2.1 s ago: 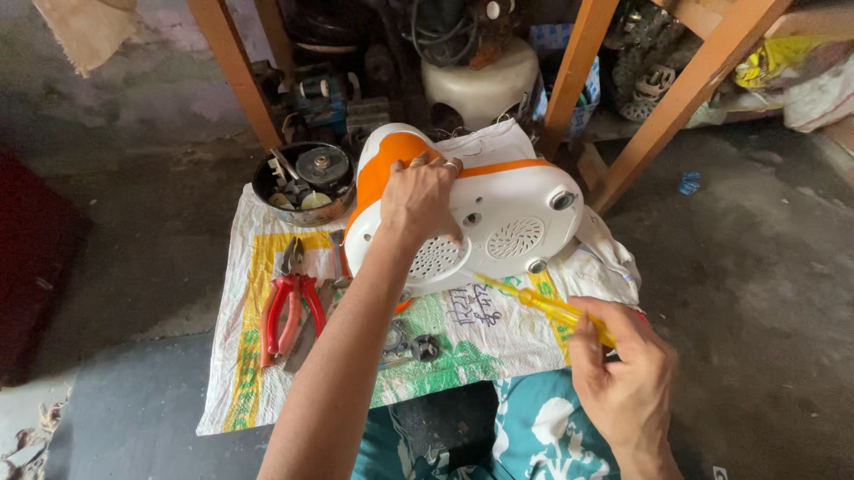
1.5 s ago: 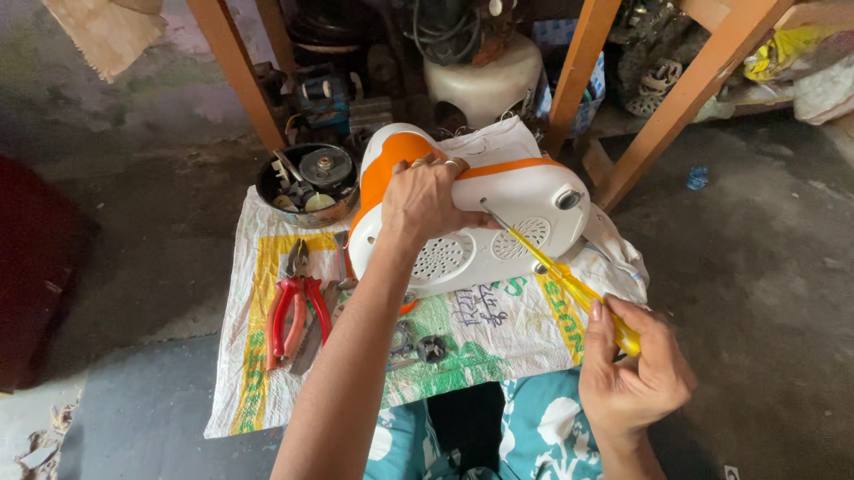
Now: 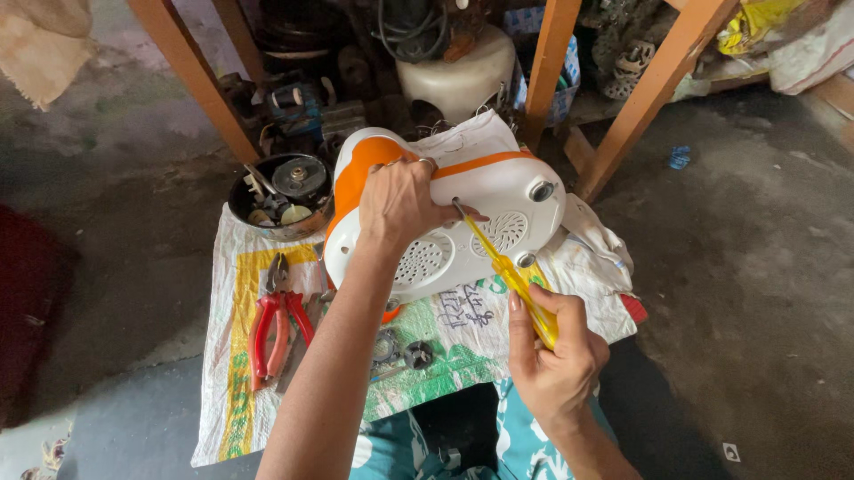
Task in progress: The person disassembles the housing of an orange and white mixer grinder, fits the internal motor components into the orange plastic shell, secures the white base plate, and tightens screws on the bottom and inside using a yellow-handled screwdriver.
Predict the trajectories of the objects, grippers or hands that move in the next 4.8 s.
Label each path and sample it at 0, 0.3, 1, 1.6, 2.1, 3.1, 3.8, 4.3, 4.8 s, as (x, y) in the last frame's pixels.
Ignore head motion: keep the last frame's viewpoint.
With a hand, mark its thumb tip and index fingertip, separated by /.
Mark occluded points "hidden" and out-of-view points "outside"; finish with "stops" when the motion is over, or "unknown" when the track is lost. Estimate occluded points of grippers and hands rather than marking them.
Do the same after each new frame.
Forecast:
left hand: (478, 226)/(425, 186) (465, 221)/(430, 176) (444, 253)/(433, 166) (445, 248)/(434, 165) (444, 248)/(434, 165) (443, 235)/(433, 169) stops
right hand: (515, 300)/(534, 294) (513, 297)/(530, 290) (515, 301)/(518, 276) (511, 294)/(515, 277) (509, 309)/(500, 262) (501, 291)/(504, 261) (503, 288)/(505, 262) (501, 289)/(502, 269) (505, 281)/(510, 258)

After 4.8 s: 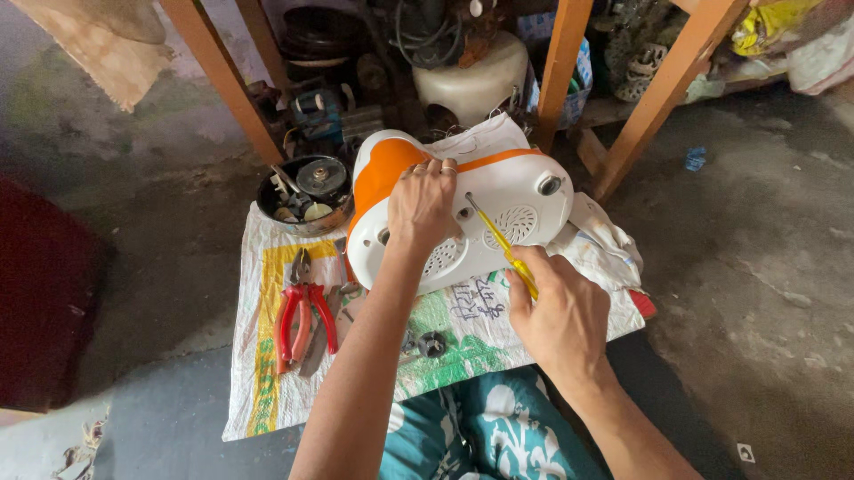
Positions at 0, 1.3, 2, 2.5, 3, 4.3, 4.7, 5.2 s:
yellow-handled screwdriver: (511, 259) (509, 262) (513, 311) (512, 308) (495, 306) (530, 310) stops
left hand: (455, 239)/(445, 174) (456, 239)/(445, 168) (454, 231)/(434, 167) (452, 231)/(434, 172) (442, 241)/(433, 169) (442, 227)/(404, 164) (436, 190)/(404, 140) (433, 177)/(397, 129)
right hand: (514, 274)/(519, 253) (507, 279)/(509, 260) (524, 343)/(521, 302) (531, 314)/(521, 292) (504, 307)/(497, 290) (485, 287)/(487, 281) (480, 290)/(484, 284) (479, 271)/(483, 264)

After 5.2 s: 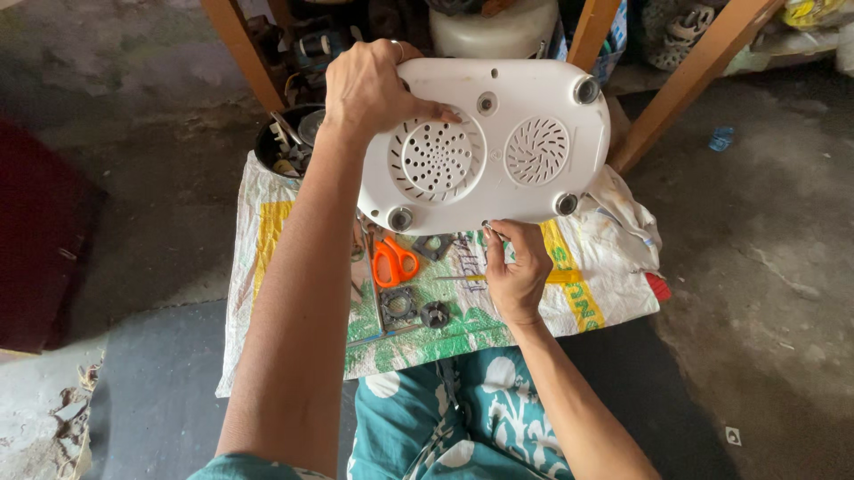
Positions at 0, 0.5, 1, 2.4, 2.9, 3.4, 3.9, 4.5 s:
yellow-handled screwdriver: (550, 276) (550, 276) (550, 276) (588, 258) (561, 259) stops
right hand: (490, 231)/(497, 223) (477, 223)/(483, 223) (484, 222)/(499, 213) (607, 276)/(625, 264) (574, 273)/(588, 265) stops

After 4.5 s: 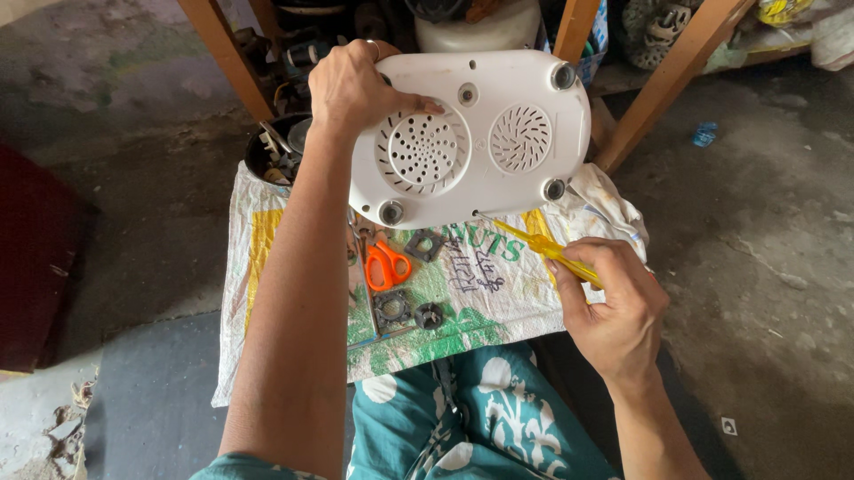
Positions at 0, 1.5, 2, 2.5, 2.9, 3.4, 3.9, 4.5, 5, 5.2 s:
yellow-handled screwdriver: (544, 247) (532, 223) (538, 213) (543, 217) (571, 218) (570, 200) (552, 196) (541, 191) (522, 188) (526, 173)
left hand: (435, 114)/(393, 55) (434, 114)/(392, 58) (434, 114)/(392, 57) (434, 114)/(391, 56) (423, 106)/(385, 46) (426, 98)/(385, 41) stops
right hand: (558, 260)/(572, 251) (533, 220)/(552, 217) (554, 204)/(578, 193) (539, 214)/(572, 205) (593, 217)/(622, 212) (588, 223)/(617, 209) (563, 219)/(586, 204) (541, 216)/(558, 202) (518, 194)/(543, 192) (528, 203)/(539, 176)

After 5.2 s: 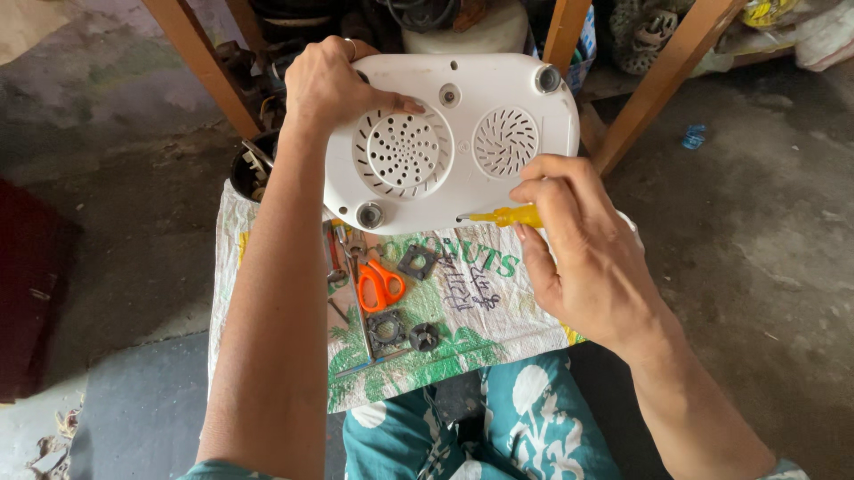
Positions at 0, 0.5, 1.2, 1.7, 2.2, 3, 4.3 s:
right hand: (518, 229)/(528, 203) (513, 212)/(535, 189) (498, 205)/(526, 197) (501, 203)/(526, 203) (507, 211)/(538, 197) (502, 209)/(531, 206) (511, 212)/(528, 188)

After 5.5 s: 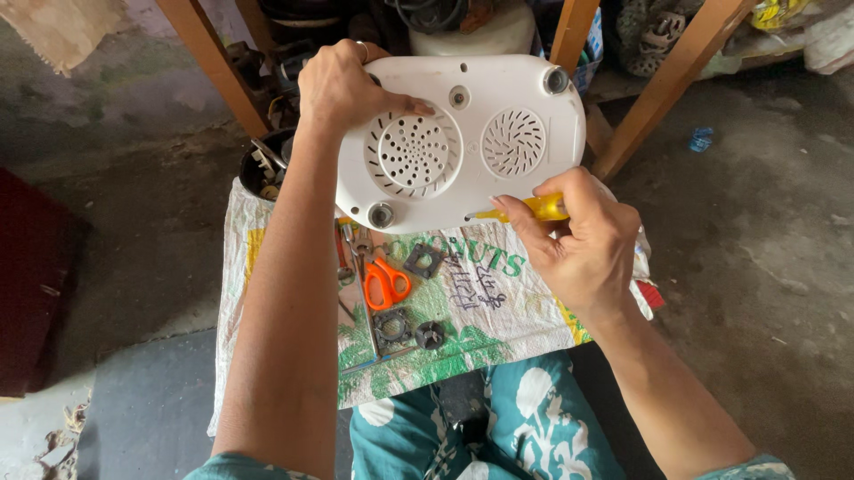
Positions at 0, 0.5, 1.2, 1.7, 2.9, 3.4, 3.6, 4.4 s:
yellow-handled screwdriver: (527, 209) (497, 217) (521, 220) (536, 212) (580, 238) (450, 238) stops
left hand: (423, 115)/(383, 59) (424, 115)/(383, 60) (423, 113)/(383, 60) (422, 111)/(380, 57) (424, 118)/(382, 65) (424, 120)/(379, 64) (422, 127)/(381, 71) (352, 123)/(316, 118)
right hand: (506, 202)/(543, 199) (495, 205)/(524, 199) (496, 219)/(532, 207) (513, 201)/(550, 198) (599, 204)/(603, 240) (521, 234)/(566, 212) (504, 215)/(566, 164) (525, 172)/(574, 143)

